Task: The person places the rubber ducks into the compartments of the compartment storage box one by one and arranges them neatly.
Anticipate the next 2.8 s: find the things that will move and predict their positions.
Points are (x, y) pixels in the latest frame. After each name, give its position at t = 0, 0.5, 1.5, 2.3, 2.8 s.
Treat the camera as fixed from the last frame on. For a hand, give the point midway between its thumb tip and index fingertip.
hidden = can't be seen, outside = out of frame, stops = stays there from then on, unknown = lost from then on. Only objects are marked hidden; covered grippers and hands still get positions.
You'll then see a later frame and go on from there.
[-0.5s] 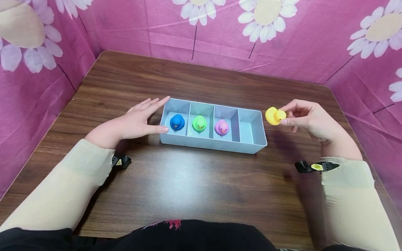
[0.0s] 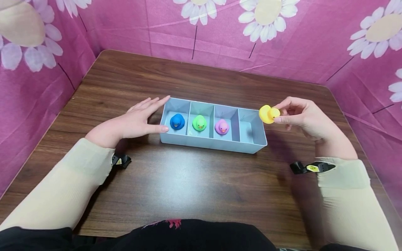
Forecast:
yellow rubber duck: (268, 114) (257, 120) (249, 127) (246, 129) (246, 130)
right hand: (281, 115) (268, 122) (259, 129) (253, 129) (252, 130)

